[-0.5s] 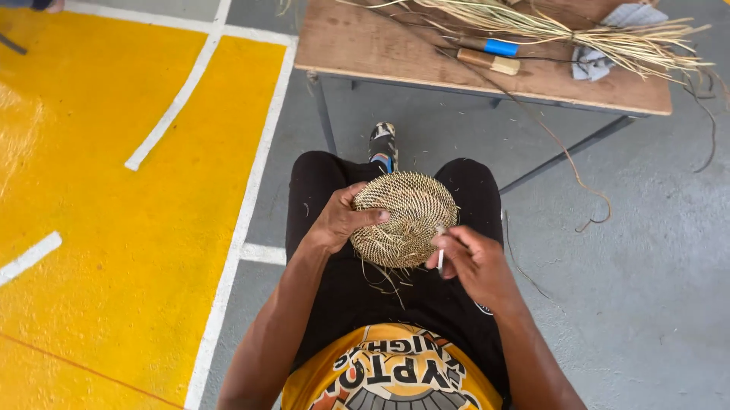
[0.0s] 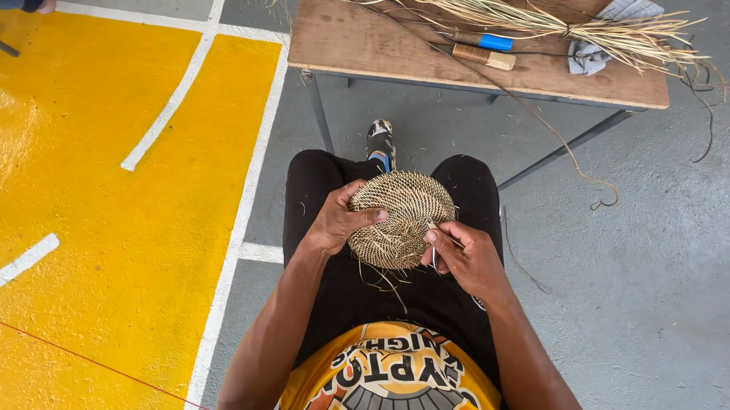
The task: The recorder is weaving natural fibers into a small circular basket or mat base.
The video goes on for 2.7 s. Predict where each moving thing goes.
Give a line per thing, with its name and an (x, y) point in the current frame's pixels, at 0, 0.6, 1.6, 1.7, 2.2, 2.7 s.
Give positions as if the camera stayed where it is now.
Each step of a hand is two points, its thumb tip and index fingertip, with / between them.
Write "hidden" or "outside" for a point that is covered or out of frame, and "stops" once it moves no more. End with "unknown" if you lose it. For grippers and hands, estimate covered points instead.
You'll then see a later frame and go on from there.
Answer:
left hand: (383, 214)/(385, 193) (383, 213)/(384, 194) (388, 213)/(389, 196) (389, 212)/(390, 196) (402, 207)/(399, 188) (398, 207)/(397, 190)
right hand: (430, 236)/(424, 243) (444, 229)/(436, 245) (437, 228)/(428, 240) (438, 225)/(429, 238) (445, 222)/(437, 236) (439, 228)/(430, 239)

